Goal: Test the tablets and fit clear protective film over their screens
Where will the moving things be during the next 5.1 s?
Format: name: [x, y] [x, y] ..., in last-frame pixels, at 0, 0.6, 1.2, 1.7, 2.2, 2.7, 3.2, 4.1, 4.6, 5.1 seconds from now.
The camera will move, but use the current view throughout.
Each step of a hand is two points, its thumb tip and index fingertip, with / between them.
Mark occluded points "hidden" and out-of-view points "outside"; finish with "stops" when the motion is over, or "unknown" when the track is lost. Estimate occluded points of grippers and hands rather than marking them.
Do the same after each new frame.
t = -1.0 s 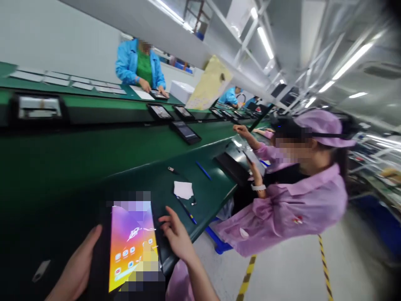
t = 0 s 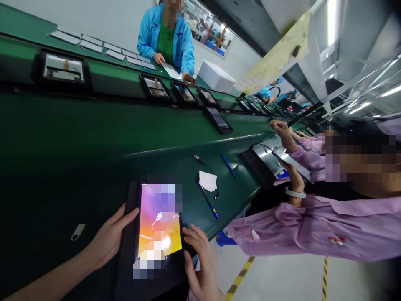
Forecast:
clear protective film: [159, 224] [159, 223] [160, 223] [160, 222] [160, 221] [159, 226] [162, 222] [164, 172] [168, 166] [163, 166]
right hand: [188, 254]/[184, 240] [176, 272]/[175, 258] [173, 276]/[161, 262] [169, 275]/[165, 260] [176, 268]/[174, 257] [184, 264]/[185, 273] [184, 259]/[184, 275] [181, 152]/[186, 157] [196, 144]/[196, 150] [179, 140]/[177, 144]

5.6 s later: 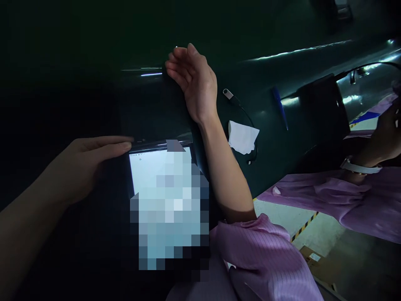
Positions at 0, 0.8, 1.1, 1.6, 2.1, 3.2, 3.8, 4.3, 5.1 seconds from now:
tablet in a black tray: [165, 205] [169, 216] [168, 218] [166, 223] [165, 225] [163, 222] [163, 223] [163, 221] [168, 215]
clear protective film: [160, 107] [152, 106] [154, 107] [152, 108] [148, 105] [150, 105] [150, 104] [148, 101] [153, 102]
right hand: [189, 35]/[176, 54] [193, 34]/[178, 53] [193, 37]/[178, 53] [189, 39]/[177, 55] [187, 42]/[175, 57] [183, 41]/[174, 55] [184, 39]/[175, 54] [190, 45]/[177, 53] [198, 42]/[184, 51]

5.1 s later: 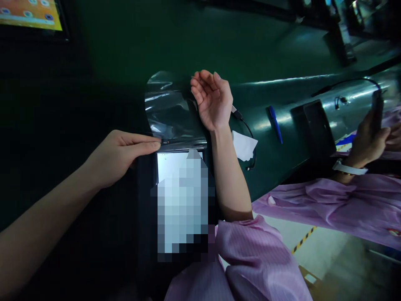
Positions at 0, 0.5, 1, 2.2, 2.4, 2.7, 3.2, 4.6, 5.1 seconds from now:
tablet in a black tray: [182, 203] [181, 208] [184, 211] [179, 206] [174, 213] [173, 217] hidden [163, 232] [160, 240]
clear protective film: [174, 110] [174, 112] [173, 118] [175, 126] [172, 131] [171, 134] [164, 137] [161, 147] [152, 153]
right hand: [215, 69]/[205, 74] [213, 72]/[203, 75] [216, 77]/[205, 84] [223, 125]/[215, 120] [226, 128]/[216, 122] [229, 126]/[216, 119] [230, 126]/[214, 119] [231, 140]/[220, 131] [233, 147]/[220, 137]

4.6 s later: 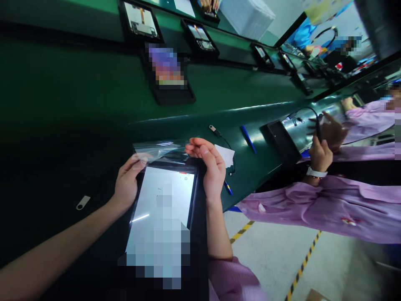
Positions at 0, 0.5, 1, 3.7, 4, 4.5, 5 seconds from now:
tablet in a black tray: [161, 219] [159, 223] [158, 223] [170, 230] [164, 206] [168, 208] [173, 212]
clear protective film: [161, 152] [156, 154] [153, 155] [171, 171] [180, 152] [194, 169] [192, 174]
left hand: [147, 159]/[151, 161] [143, 161]/[144, 167] [139, 161]/[145, 164] [142, 189]/[152, 179] [150, 156]/[155, 155] [156, 153]/[156, 158] [157, 153]/[154, 159]
right hand: [203, 146]/[195, 142] [201, 149]/[193, 144] [201, 154]/[195, 148] [238, 173]/[219, 175] [207, 156]/[215, 148] [236, 180]/[247, 173] [242, 185]/[252, 179]

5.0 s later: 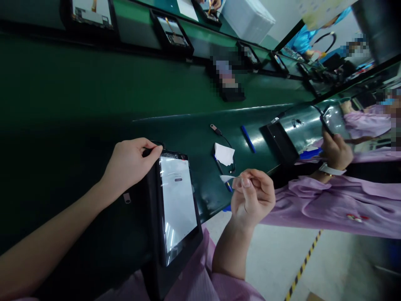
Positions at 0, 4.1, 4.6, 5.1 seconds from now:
tablet in a black tray: [177, 205] [173, 191] stops
clear protective film: [195, 169] hidden [172, 192] [172, 195]
left hand: [163, 148]/[159, 155] [155, 152]/[155, 153] [156, 151]/[159, 150] [158, 150]/[159, 150]

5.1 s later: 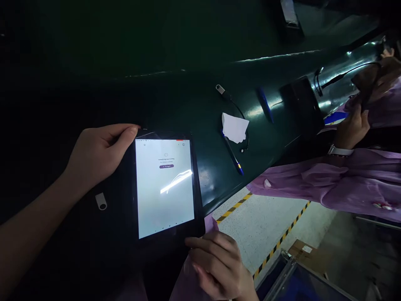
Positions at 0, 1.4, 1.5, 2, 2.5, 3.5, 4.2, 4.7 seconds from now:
tablet in a black tray: [165, 187] [156, 221] [155, 227] [153, 229] [158, 223] [169, 218] stops
clear protective film: [165, 188] [156, 221] [155, 227] [153, 229] [158, 223] [169, 218] stops
short black USB adapter cable: hidden [122, 150] [109, 143] [186, 90] [193, 135] stops
left hand: [134, 129]/[139, 129] [166, 224]/[129, 222] [164, 226]/[129, 226] [161, 230]/[128, 227] [168, 239]/[134, 233] [79, 51]/[93, 55] outside unknown
right hand: [198, 262]/[188, 257] [112, 126]/[128, 136] [104, 108]/[122, 124] [240, 118]/[224, 124] [181, 216]/[171, 215] [202, 163]/[197, 153] [183, 206]/[199, 167] [191, 206]/[216, 171]

